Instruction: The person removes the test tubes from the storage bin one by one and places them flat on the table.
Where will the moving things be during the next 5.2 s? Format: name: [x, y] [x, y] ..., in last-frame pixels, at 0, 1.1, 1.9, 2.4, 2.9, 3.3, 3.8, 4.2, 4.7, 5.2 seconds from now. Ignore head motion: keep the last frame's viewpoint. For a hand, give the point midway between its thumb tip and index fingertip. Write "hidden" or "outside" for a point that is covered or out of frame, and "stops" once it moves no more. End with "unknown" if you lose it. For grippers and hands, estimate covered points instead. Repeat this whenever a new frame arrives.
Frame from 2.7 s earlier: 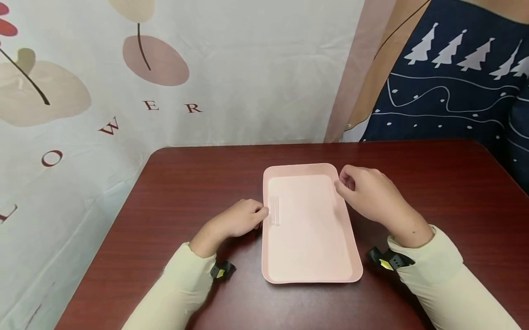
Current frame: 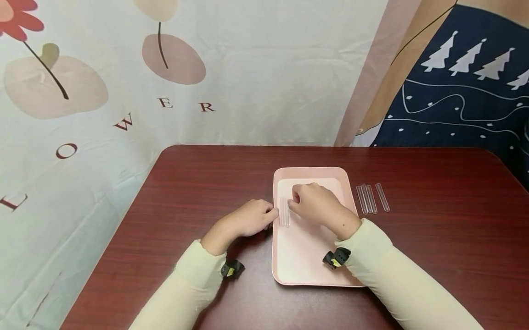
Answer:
clear test tube: [287, 213] [287, 213] [287, 212] [288, 211] [288, 209] [290, 208] [292, 205] [294, 203] [296, 199] [298, 196]
right hand: [288, 204] [287, 211] [285, 214] [286, 215] [287, 214] [288, 214] [291, 210] [292, 207] [294, 204] [296, 201]

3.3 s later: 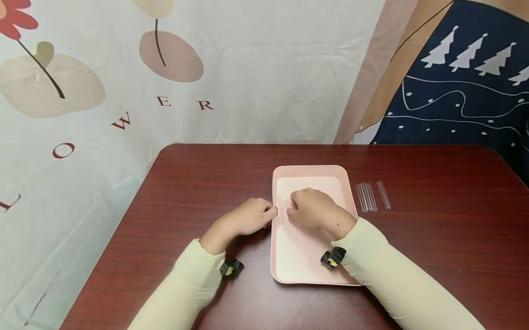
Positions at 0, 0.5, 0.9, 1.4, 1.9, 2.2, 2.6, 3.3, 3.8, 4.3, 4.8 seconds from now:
clear test tube: [289, 207] [292, 204] [293, 201] [295, 197] [297, 195] [299, 193] [305, 191] [318, 187] [327, 183] [341, 182] [354, 181]
right hand: [288, 213] [290, 208] [291, 206] [293, 203] [295, 200] [298, 199] [302, 197] [315, 193] [324, 188] [336, 187] [349, 186]

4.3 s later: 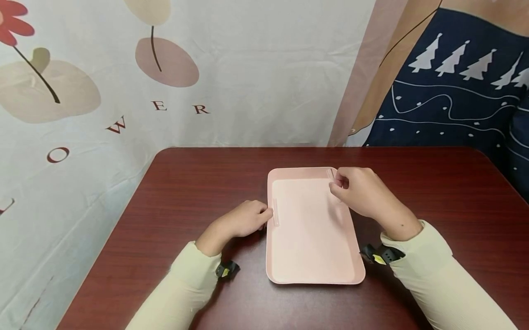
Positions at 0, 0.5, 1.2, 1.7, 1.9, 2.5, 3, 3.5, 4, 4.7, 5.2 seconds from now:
clear test tube: [334, 182] [347, 181] [364, 181] [372, 185] [374, 187] [376, 191] [373, 194] [371, 195] stops
right hand: [329, 188] [342, 187] [358, 185] [366, 189] [368, 190] [370, 194] [368, 196] stops

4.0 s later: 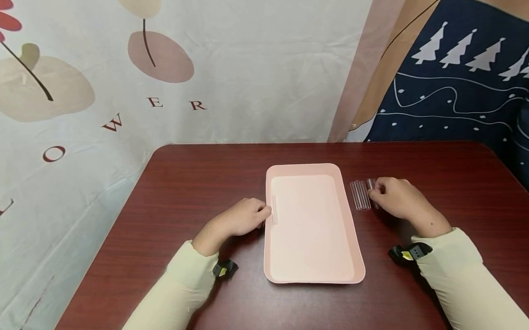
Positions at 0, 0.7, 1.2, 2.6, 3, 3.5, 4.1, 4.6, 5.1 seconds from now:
right hand: [369, 196] [368, 198] [367, 197] [364, 194] [358, 194] [347, 196] [330, 195] [314, 194] [298, 196]

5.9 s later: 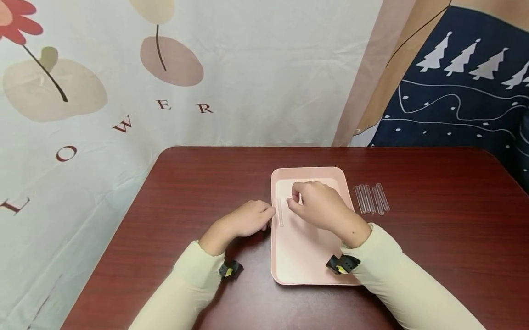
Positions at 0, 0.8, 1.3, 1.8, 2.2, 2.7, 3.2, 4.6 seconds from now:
right hand: [287, 202] [280, 210] [278, 213] [277, 214] [277, 214] [278, 215] [279, 216] [284, 215]

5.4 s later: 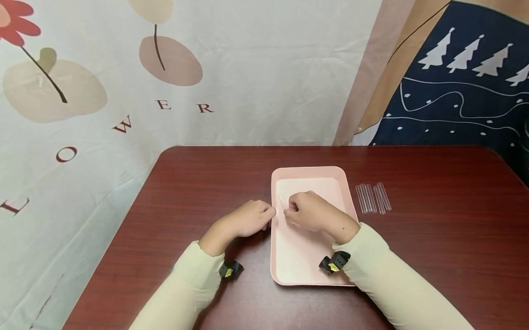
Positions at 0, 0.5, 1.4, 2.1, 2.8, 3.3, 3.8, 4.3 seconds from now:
clear test tube: [284, 208] [286, 206] [295, 193] [300, 187] [305, 181] [309, 179] [314, 176] [325, 174]
right hand: [285, 214] [286, 212] [294, 201] [299, 196] [305, 191] [309, 189] [312, 187] [322, 187]

